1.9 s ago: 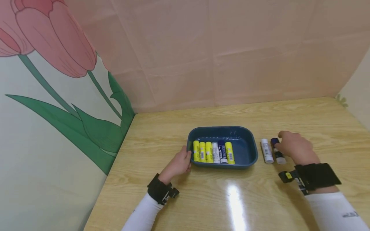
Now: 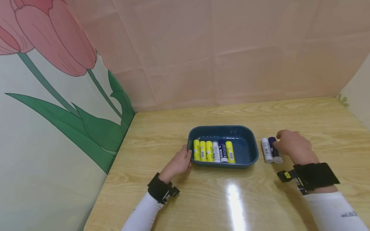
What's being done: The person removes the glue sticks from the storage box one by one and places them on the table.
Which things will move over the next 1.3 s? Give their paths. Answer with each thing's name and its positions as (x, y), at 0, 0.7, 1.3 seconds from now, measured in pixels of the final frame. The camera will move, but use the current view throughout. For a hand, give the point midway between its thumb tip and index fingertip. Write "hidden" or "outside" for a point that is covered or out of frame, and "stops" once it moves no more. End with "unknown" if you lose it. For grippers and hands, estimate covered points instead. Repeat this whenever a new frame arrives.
right hand: (288, 142) (277, 129) (260, 130)

